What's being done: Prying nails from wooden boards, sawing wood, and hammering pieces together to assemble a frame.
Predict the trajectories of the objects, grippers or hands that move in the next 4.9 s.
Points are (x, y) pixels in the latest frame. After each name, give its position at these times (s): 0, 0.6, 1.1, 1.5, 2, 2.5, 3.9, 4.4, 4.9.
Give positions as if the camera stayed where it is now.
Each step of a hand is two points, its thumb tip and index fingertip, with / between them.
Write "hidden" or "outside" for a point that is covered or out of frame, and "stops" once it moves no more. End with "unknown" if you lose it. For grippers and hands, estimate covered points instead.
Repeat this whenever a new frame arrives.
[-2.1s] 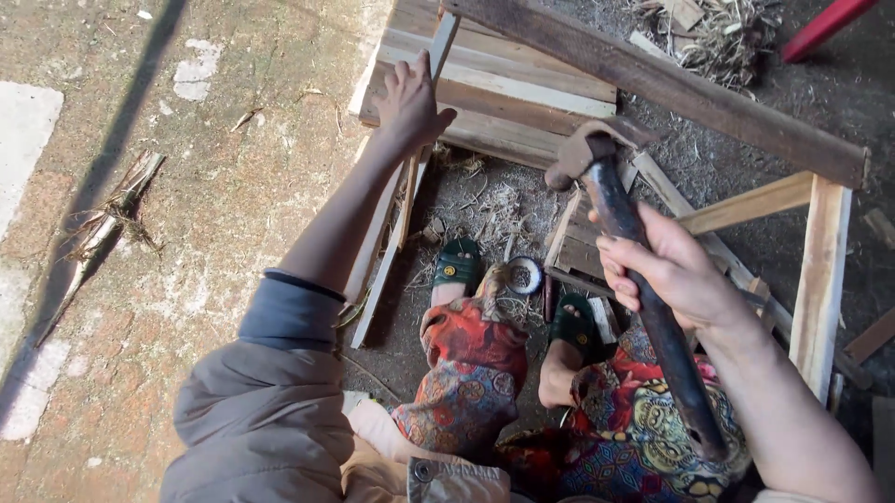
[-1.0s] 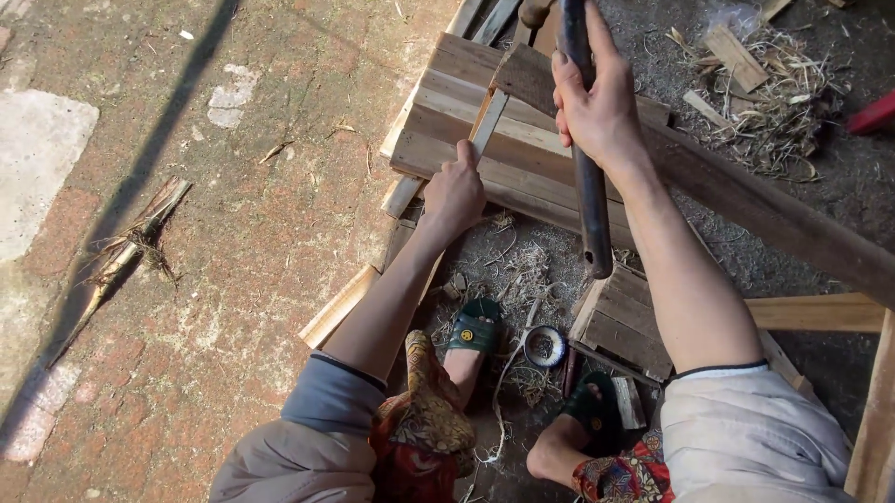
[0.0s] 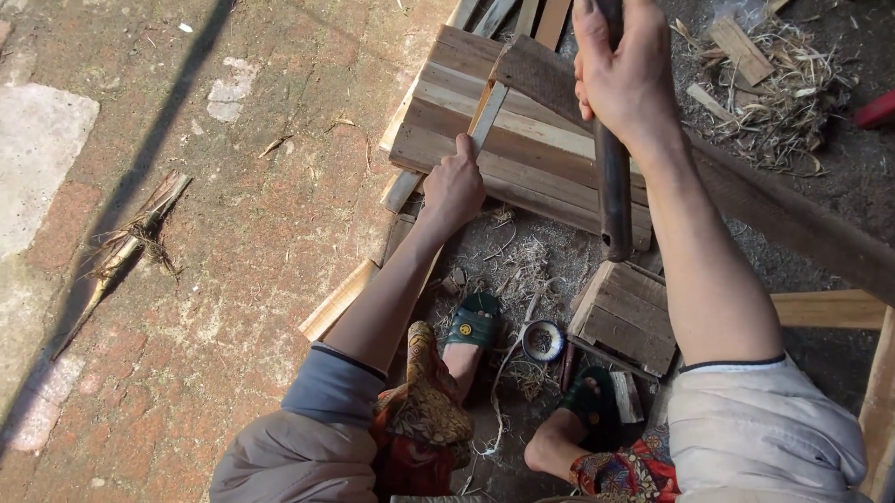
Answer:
claw hammer with dark handle: (610, 119) (588, 112) (586, 103) (591, 106) (683, 180) outside outside outside outside
long dark wooden plank: (727, 184) (727, 184) (727, 184) (727, 184) (727, 184) (868, 260) outside outside outside
left hand: (467, 163)/(466, 155) (465, 161)/(463, 154) (465, 163)/(464, 156) (465, 162)/(462, 157) (462, 169)/(452, 130) (451, 235)/(446, 165) (443, 270)/(443, 240) (442, 286)/(421, 218) (444, 292)/(426, 218)
right hand: (570, 14)/(573, 13) (560, 51)/(562, 25) (559, 38)/(567, 37) (560, 39)/outside (646, 162)/(648, 119) outside outside outside outside

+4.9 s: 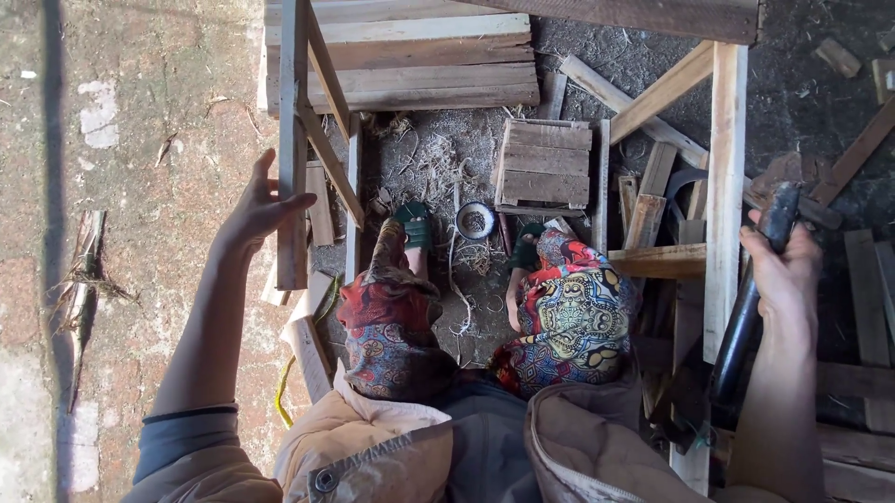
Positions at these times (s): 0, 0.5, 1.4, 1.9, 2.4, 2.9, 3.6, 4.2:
claw hammer with dark handle: (759, 272) (784, 283) (627, 367) hidden hidden hidden hidden hidden
left hand: (312, 200)/(273, 151) (312, 200)/(265, 147) (379, 255)/(377, 202) (484, 226)/(507, 183) (494, 162)/(499, 161) (482, 203)/(491, 206) (477, 209)/(481, 210) (475, 208)/(477, 207)
right hand: (749, 236)/(759, 218) (778, 249)/(788, 230) (614, 338)/(612, 346) (591, 307)/(598, 295) (565, 318)/(576, 310) (554, 328)/(572, 326) (553, 337)/(570, 345) (559, 335)/(574, 335)

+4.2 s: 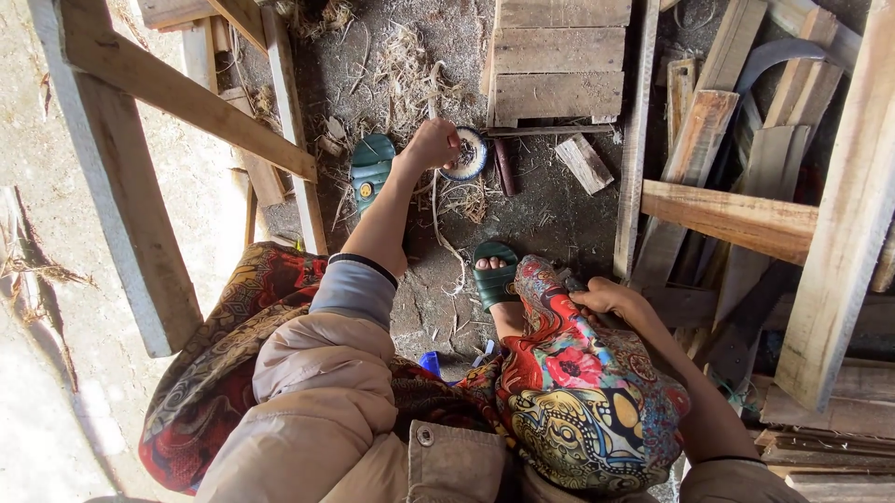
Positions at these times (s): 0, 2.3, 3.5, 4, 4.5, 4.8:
left hand: (454, 146)/(457, 144) outside outside outside outside outside

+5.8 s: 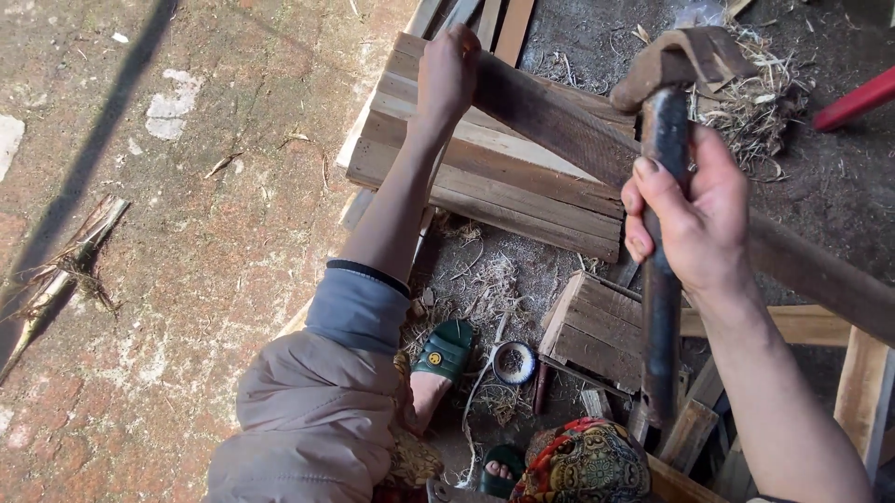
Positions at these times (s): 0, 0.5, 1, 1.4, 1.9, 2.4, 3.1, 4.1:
claw hammer with dark handle: (664, 196) (578, 144) (585, 147) (585, 151) (587, 151) (552, 129) (541, 125) (540, 121)
pale braced wooden side frame: (427, 189) (423, 219) (420, 180) (417, 174) (420, 165) (439, 183) (433, 216) (433, 216)
long dark wooden plank: (685, 196) (684, 202) (676, 192) (672, 181) (673, 178) (677, 185) (672, 173) (672, 173)
right hand: (639, 172)/(647, 143) (547, 95)/(548, 79) (554, 85)/(558, 77) (557, 87)/(558, 80) (559, 89)/(561, 79) (523, 61)/(519, 59) (511, 54)/(509, 54) (510, 45)/(509, 48)

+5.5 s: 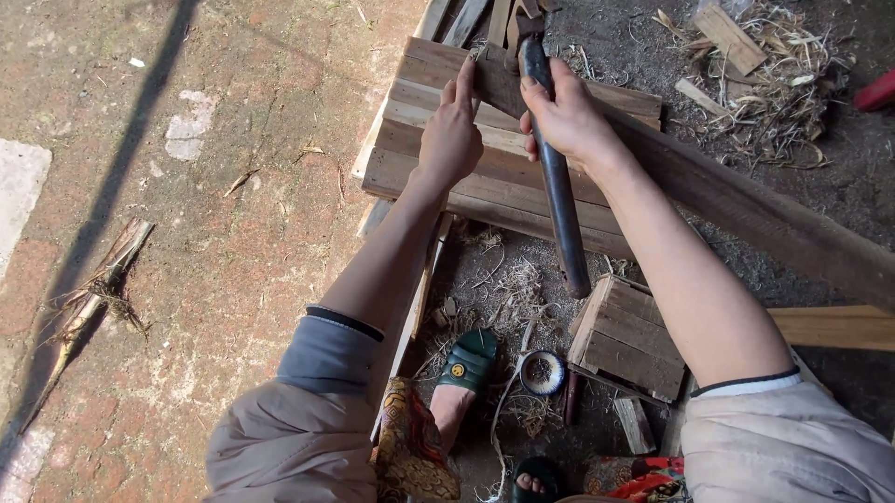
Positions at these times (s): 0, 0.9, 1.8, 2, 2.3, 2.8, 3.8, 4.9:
claw hammer with dark handle: (550, 147) (555, 132) (575, 126) (572, 122) (567, 122) (563, 129) (563, 133) (551, 124)
pale braced wooden side frame: (431, 238) (429, 230) (430, 221) (427, 219) (426, 211) (417, 216) (430, 218) (427, 221)
long dark wooden plank: (699, 184) (699, 184) (679, 183) (674, 177) (662, 157) (660, 166) (676, 176) (679, 180)
left hand: (461, 121)/(462, 57) (461, 124)/(447, 74) (476, 138)/(466, 79) (477, 135)/(464, 75) (475, 133)/(462, 72) (465, 134)/(448, 58) (465, 84)/(459, 70) (467, 85)/(465, 72)
right hand: (525, 79)/(524, 81) (522, 94)/(545, 17) (539, 102)/(554, 96) (540, 101)/(554, 94) (536, 94)/(550, 90) (533, 92)/(539, 85) (535, 101)/(547, 93) (503, 62)/(510, 34)

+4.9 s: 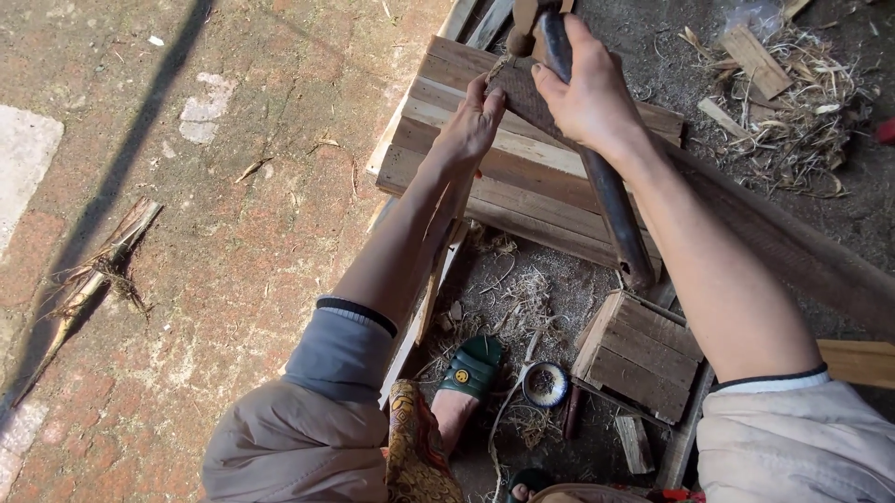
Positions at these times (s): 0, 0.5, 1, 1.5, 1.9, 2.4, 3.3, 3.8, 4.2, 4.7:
claw hammer with dark handle: (585, 133) (611, 127) (606, 127) (614, 135) (603, 146) (600, 147) (626, 147) (613, 127) (628, 130) (615, 148)
left hand: (498, 88)/(495, 75) (498, 88)/(495, 77) (502, 89)/(494, 77) (505, 87)/(500, 76) (506, 91)/(500, 54) (520, 95)/(517, 62) (513, 92)/(510, 62) (513, 92)/(512, 63) (514, 90)/(513, 61) (506, 91)/(505, 61)
right hand: (540, 67)/(550, 39) (562, 40)/(577, 28) (551, 35)/(560, 10) (571, 69)/(573, 14) (564, 105)/(574, 57) (564, 93)/(573, 47) (579, 109)/(587, 60) (564, 41)/(575, 28) (575, 34)/(588, 12) (567, 104)/(580, 50)

